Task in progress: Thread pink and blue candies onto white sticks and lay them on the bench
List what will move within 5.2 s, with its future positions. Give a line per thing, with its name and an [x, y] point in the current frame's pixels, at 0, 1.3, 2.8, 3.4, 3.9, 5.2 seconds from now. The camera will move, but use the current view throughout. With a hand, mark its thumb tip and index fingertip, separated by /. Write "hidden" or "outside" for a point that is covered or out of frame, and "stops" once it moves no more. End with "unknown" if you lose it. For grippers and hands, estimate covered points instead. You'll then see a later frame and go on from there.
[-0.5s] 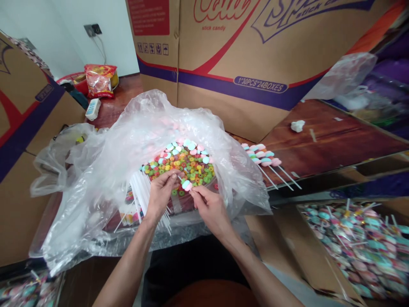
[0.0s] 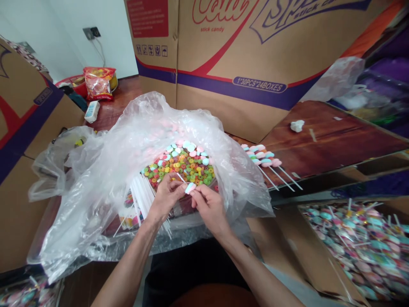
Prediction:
white stick threaded with candies: [190, 188] [203, 185] [193, 190] [189, 191] [187, 189] [183, 187]
small green ring candy: [187, 185] [201, 180] [190, 185] [187, 186] [184, 183] [180, 183]
left hand: [189, 185]/[181, 178] [194, 155]/[199, 152] [181, 171]/[181, 169] [178, 177]/[178, 171] [179, 181]/[183, 175] [173, 175]/[170, 171]
right hand: [192, 191]/[194, 203] [205, 190]/[203, 200] [196, 194]/[198, 207] [193, 195]/[195, 207] [188, 193]/[190, 205] [189, 194]/[184, 198]

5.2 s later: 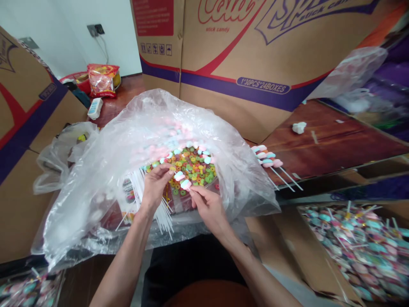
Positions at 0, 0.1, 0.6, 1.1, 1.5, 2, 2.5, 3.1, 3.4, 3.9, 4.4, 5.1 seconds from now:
white stick threaded with candies: [185, 183] [186, 183] [185, 187] [201, 179] [205, 179] [204, 180] [202, 180] [193, 182] [194, 183] [194, 184] [189, 185] [242, 179]
small green ring candy: [183, 180] [183, 180] [183, 185] [199, 176] [204, 176] [202, 176] [201, 176] [191, 180] [192, 180] [193, 181] [189, 182] hidden
round pastel candy: [179, 176] [180, 176] [180, 181] [197, 172] [202, 172] [200, 172] [198, 172] [189, 176] [189, 176] [190, 177] [188, 178] [239, 173]
small yellow ring candy: [173, 170] [174, 171] [176, 177] [194, 167] [200, 167] [198, 167] [195, 167] [185, 172] [185, 172] [187, 173] [187, 174] [233, 169]
round pastel candy: hidden hidden hidden hidden hidden hidden [183, 143] [180, 164] [181, 166] [184, 169] [186, 171] [228, 164]
left hand: [176, 171]/[173, 167] [176, 172]/[174, 169] [179, 176]/[172, 171] [183, 161]/[182, 161] [189, 153]/[193, 147] [187, 144]/[192, 143] [185, 146]/[188, 141] [182, 165]/[181, 161] [182, 168]/[182, 163] [183, 172]/[187, 166] [184, 173]/[188, 169] [180, 178]/[172, 161]
right hand: [191, 191]/[186, 195] [191, 191]/[188, 197] [191, 193]/[189, 201] [205, 185]/[204, 197] [208, 186]/[206, 196] [208, 186]/[205, 195] [207, 186]/[204, 195] [198, 188]/[198, 199] [199, 189]/[196, 197] [199, 190]/[196, 197] [193, 190]/[191, 199] [260, 191]/[246, 184]

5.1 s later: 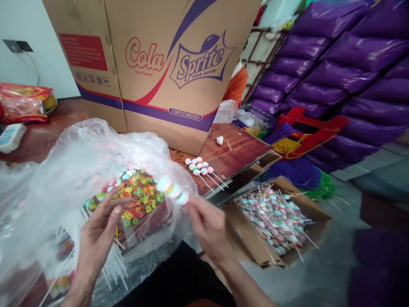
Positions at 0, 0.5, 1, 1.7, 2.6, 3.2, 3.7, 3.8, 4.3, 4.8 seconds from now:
white stick threaded with candies: [178, 194] [212, 168] stops
white stick: hidden hidden hidden hidden [57, 285] [114, 216] [161, 185] [168, 179] [160, 160] [169, 152]
bundle of white sticks: [114, 260] [114, 260] [85, 242] [84, 243] [85, 235] [80, 228] [93, 233] [96, 232] [93, 237] [93, 237]
large clear plastic bag: [96, 179] [96, 179] [96, 179] [96, 179] [96, 179] [96, 179] [106, 181] [108, 179] stops
left hand: [120, 209]/[115, 191] [73, 234]/[77, 228] [66, 245]/[71, 232] [71, 244]/[71, 223] [70, 274]/[65, 256] [115, 227]/[116, 216] [82, 231]/[74, 219] [91, 222]/[89, 214] [100, 157]/[101, 158] [93, 156]/[96, 155]
right hand: [189, 202]/[180, 199] [216, 171]/[216, 173] [105, 249]/[108, 244] [89, 224]/[92, 225] [83, 277]/[83, 287] [124, 222]/[126, 229] [165, 192]/[163, 186] [170, 187]/[170, 174] [162, 166]/[159, 158] [171, 158]/[167, 156]

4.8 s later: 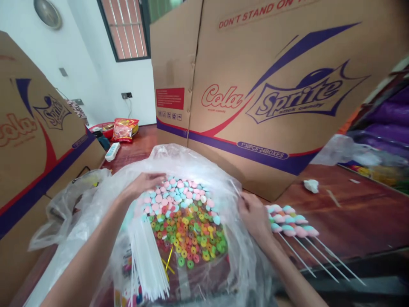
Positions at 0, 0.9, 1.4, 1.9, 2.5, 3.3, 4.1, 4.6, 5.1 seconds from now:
white stick: [235, 189] [205, 169] [213, 175] [212, 177] [209, 243] [200, 233] [183, 244] [184, 257] [190, 259]
round blue and white candy: hidden hidden hidden hidden hidden hidden [173, 229] [176, 243] [187, 256]
left hand: [165, 179]/[165, 177] [158, 172]/[159, 169] [155, 199]/[155, 183] [127, 221]/[125, 204] [171, 227]/[179, 225] [177, 201]/[180, 197] [178, 234]/[176, 222] [177, 247]/[177, 239] [184, 258]/[189, 249]
right hand: [237, 197]/[231, 193] [207, 174]/[208, 169] [213, 179]/[215, 175] [212, 183]/[212, 175] [214, 249]/[210, 232] [205, 250]/[199, 233] [195, 259]/[183, 250] [191, 266]/[188, 279] [192, 261]/[193, 277]

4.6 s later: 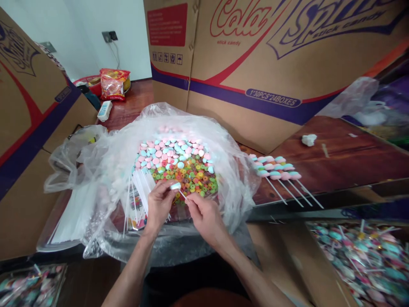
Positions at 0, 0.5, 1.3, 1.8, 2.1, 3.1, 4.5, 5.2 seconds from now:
round blue and white candy: [176, 186] [186, 194] [188, 194] [184, 196] [183, 196] [183, 197] [188, 192] [186, 193]
small orange ring candy: hidden hidden hidden [174, 183] [175, 184] [177, 189] [161, 181] hidden
left hand: [177, 189]/[177, 183] [183, 195]/[188, 189] [175, 188]/[182, 183] [174, 184]/[173, 182] [175, 185]/[174, 183] [179, 191]/[177, 187] [160, 182]/[163, 180] [65, 169]/[74, 170]

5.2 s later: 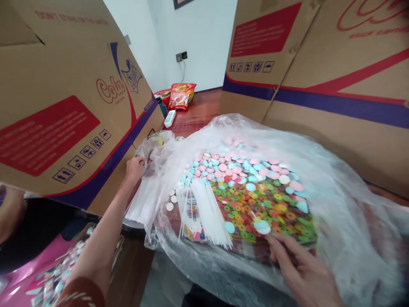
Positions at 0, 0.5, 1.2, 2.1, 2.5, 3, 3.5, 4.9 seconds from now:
white stick: [262, 227] [262, 228] [271, 233] [262, 236] [265, 238] [286, 223] [274, 224] [270, 226]
round blue and white candy: [262, 227] [263, 227] [270, 231] [261, 234] [262, 237] [287, 224] [275, 227] [271, 228]
small orange ring candy: hidden hidden hidden [250, 220] [257, 230] [283, 216] [271, 219] [266, 218]
right hand: [268, 240]/[265, 241] [270, 238]/[265, 241] [282, 245]/[273, 250] [276, 247]/[263, 248] [278, 247]/[268, 255] [292, 234]/[285, 246] [285, 236]/[275, 243] [278, 237]/[269, 242]

